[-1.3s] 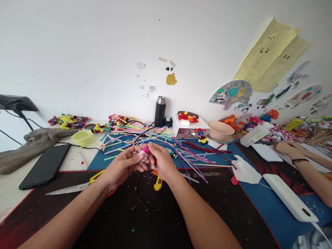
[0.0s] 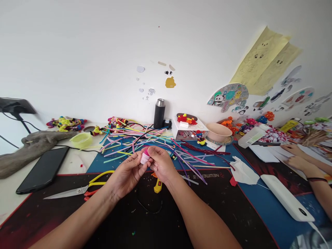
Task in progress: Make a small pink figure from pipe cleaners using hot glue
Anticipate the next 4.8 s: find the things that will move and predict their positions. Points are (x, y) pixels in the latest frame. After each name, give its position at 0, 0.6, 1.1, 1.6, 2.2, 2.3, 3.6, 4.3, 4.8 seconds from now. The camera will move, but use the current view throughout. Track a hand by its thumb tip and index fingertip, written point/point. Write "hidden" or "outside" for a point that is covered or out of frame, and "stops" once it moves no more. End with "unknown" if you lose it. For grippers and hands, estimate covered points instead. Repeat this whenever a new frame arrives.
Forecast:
small pink pipe cleaner figure: (145, 156) (145, 157) (145, 156) (146, 159) (141, 155) (140, 153) (136, 150) (141, 152) (139, 150)
left hand: (143, 158)/(143, 151) (145, 158)/(146, 151) (145, 154)/(147, 152) (147, 159)/(148, 154) (143, 155)/(144, 151) (141, 152)/(142, 147) (137, 151)/(133, 149) (140, 151)/(138, 150) (139, 150)/(137, 148)
right hand: (148, 148)/(143, 152) (149, 147)/(142, 153) (148, 147)/(142, 152) (147, 148)/(141, 154) (148, 145)/(142, 149) (151, 142)/(143, 147) (139, 151)/(139, 152) stops

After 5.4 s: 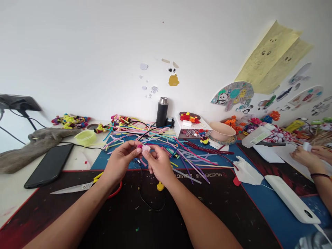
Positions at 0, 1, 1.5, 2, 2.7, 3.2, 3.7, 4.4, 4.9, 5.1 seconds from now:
left hand: (143, 148)/(142, 145) (144, 149)/(143, 143) (143, 147)/(142, 143) (145, 149)/(145, 146) (147, 152)/(149, 142) (147, 153)/(148, 142) (147, 154)/(148, 142) (149, 154)/(150, 143) (148, 154)/(148, 143) (147, 152)/(147, 143)
right hand: (142, 149)/(143, 151) (141, 152)/(141, 155) (142, 152)/(139, 150) (147, 146)/(146, 157) (151, 144)/(152, 157) stops

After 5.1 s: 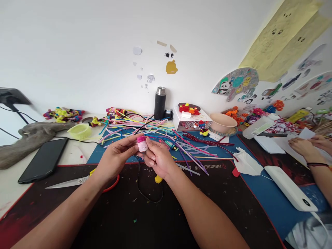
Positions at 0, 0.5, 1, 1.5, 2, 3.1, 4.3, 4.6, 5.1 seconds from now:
left hand: (143, 145)/(144, 135) (146, 146)/(146, 139) (147, 145)/(144, 140) (144, 147)/(142, 140) (140, 145)/(141, 138) (139, 149)/(142, 135) stops
right hand: (146, 136)/(147, 149) (149, 135)/(151, 148) (146, 138)/(148, 148) (141, 140)/(140, 145) (144, 138)/(144, 149) (138, 147)/(136, 145) (138, 147)/(139, 149) (139, 148)/(141, 151) (140, 148)/(139, 147)

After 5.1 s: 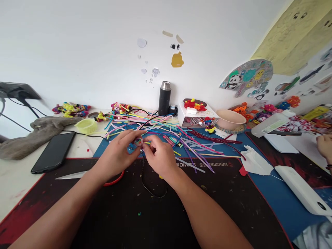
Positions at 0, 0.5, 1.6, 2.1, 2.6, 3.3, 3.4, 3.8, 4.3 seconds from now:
small pink pipe cleaner figure: (140, 142) (141, 143) (134, 139) (138, 144) (153, 173) (155, 177) (154, 177) (148, 173) (143, 153)
yellow hot glue gun: (161, 177) (161, 177) (161, 177) (161, 177) (156, 166) (162, 162) (162, 163) (162, 167) (158, 168)
left hand: (141, 143)/(146, 133) (145, 143)/(144, 131) (140, 138)/(139, 127) (143, 141)/(144, 135) (154, 179)/(160, 178) (154, 183)/(173, 172) (152, 183)/(170, 166) (155, 178)/(166, 160) (149, 154)/(154, 139)
right hand: (143, 144)/(142, 142) (146, 143)/(145, 143) (147, 139)/(145, 140) (169, 164)/(173, 172) (168, 158)/(166, 168) (169, 159)/(173, 167) (170, 160)/(172, 167) (174, 163)/(170, 166) (170, 162)/(165, 164)

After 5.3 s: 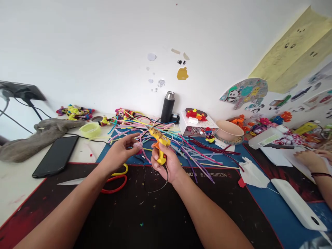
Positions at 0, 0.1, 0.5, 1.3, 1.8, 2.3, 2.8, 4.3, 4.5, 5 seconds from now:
yellow hot glue gun: (161, 141) (163, 143) (168, 151) stops
right hand: (160, 141)/(154, 147) (159, 145)/(152, 147) (164, 147)/(152, 151) (158, 149)/(154, 159) (156, 149)/(155, 160) (156, 151)/(155, 161) (156, 151)/(157, 163) stops

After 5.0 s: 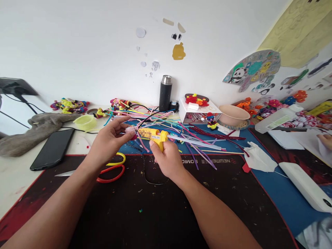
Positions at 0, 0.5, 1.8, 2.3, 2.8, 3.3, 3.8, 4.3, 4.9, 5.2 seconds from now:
small pink pipe cleaner figure: (131, 132) (131, 132) (131, 132) (124, 127) (119, 123) (120, 124) (123, 128) (130, 133) (136, 138) (142, 141)
yellow hot glue gun: (155, 136) (155, 136) (155, 137) (157, 136) (158, 139) (158, 139) (165, 146) (168, 155) (166, 161) (167, 178)
left hand: (139, 129)/(133, 117) (140, 130)/(134, 117) (139, 130)/(134, 118) (132, 126)/(125, 112) (123, 120)/(121, 113) (124, 122)/(125, 117) (127, 125)/(125, 123) (137, 132)/(133, 131) (143, 138)/(138, 135) (147, 144)/(142, 138)
right hand: (150, 141)/(154, 152) (149, 141)/(152, 153) (150, 141)/(155, 154) (151, 141)/(156, 152) (151, 141)/(154, 149) (151, 142)/(152, 148) (159, 147)/(158, 155) (165, 149)/(162, 161) (169, 159)/(175, 171) (153, 151)/(155, 146)

